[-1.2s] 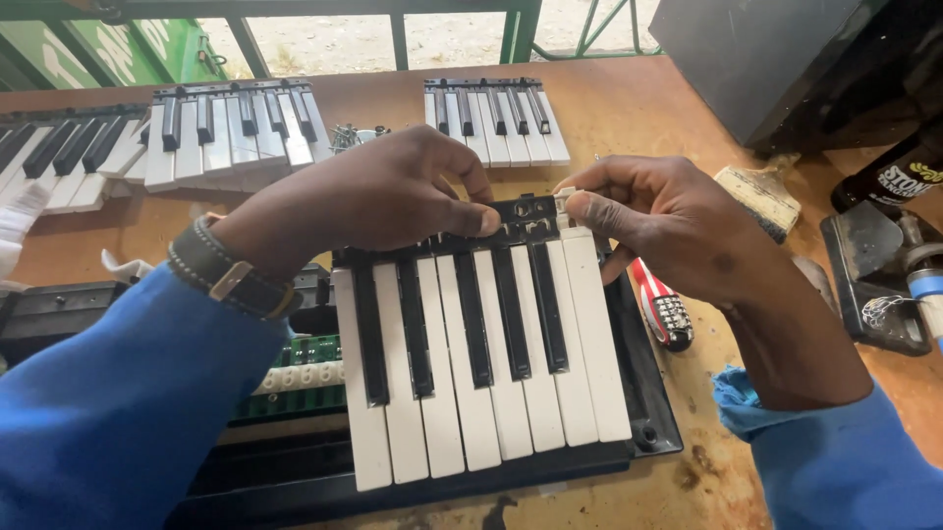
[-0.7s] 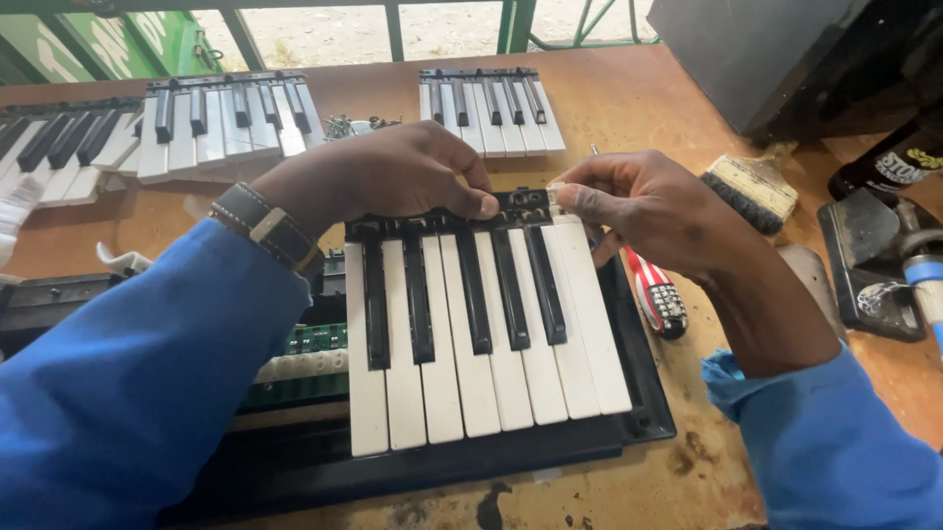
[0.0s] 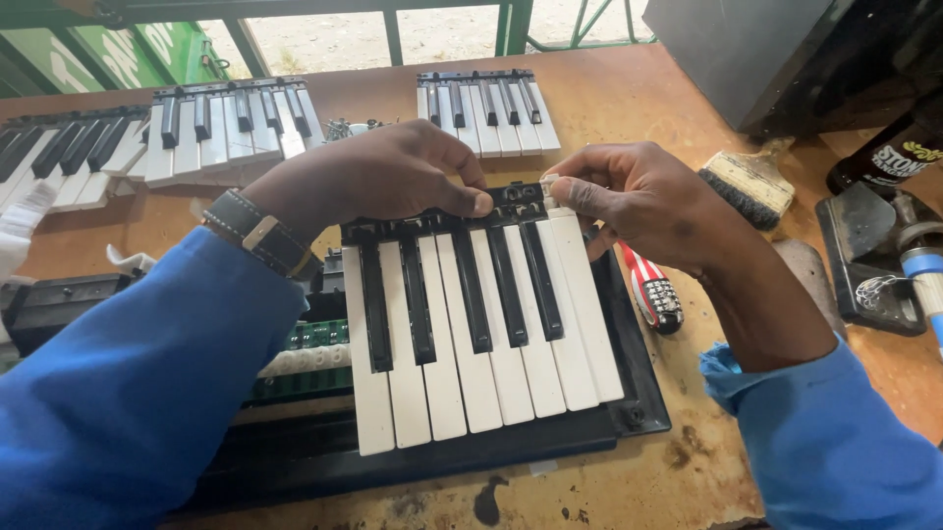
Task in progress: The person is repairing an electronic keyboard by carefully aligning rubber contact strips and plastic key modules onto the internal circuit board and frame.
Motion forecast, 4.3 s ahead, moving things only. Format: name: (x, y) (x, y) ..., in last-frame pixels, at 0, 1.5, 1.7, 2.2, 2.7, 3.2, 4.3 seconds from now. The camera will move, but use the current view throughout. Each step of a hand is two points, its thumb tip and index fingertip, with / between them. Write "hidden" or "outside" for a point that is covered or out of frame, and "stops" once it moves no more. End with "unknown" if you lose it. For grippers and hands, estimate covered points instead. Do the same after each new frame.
black and white piano key module: (477, 321) (454, 348) (467, 353) (476, 345) stops
left hand: (481, 206)/(486, 207) (494, 242)/(495, 250) (497, 238)/(491, 246) (488, 226)/(485, 229) (491, 232)/(491, 234) (486, 234)/(485, 227) (519, 412)/(508, 209)
right hand: (553, 184)/(542, 194) (554, 209)/(539, 220) (557, 212)/(538, 225) (560, 208)/(542, 220) (553, 218)/(537, 216) (555, 215)/(538, 212) (542, 217)/(535, 217)

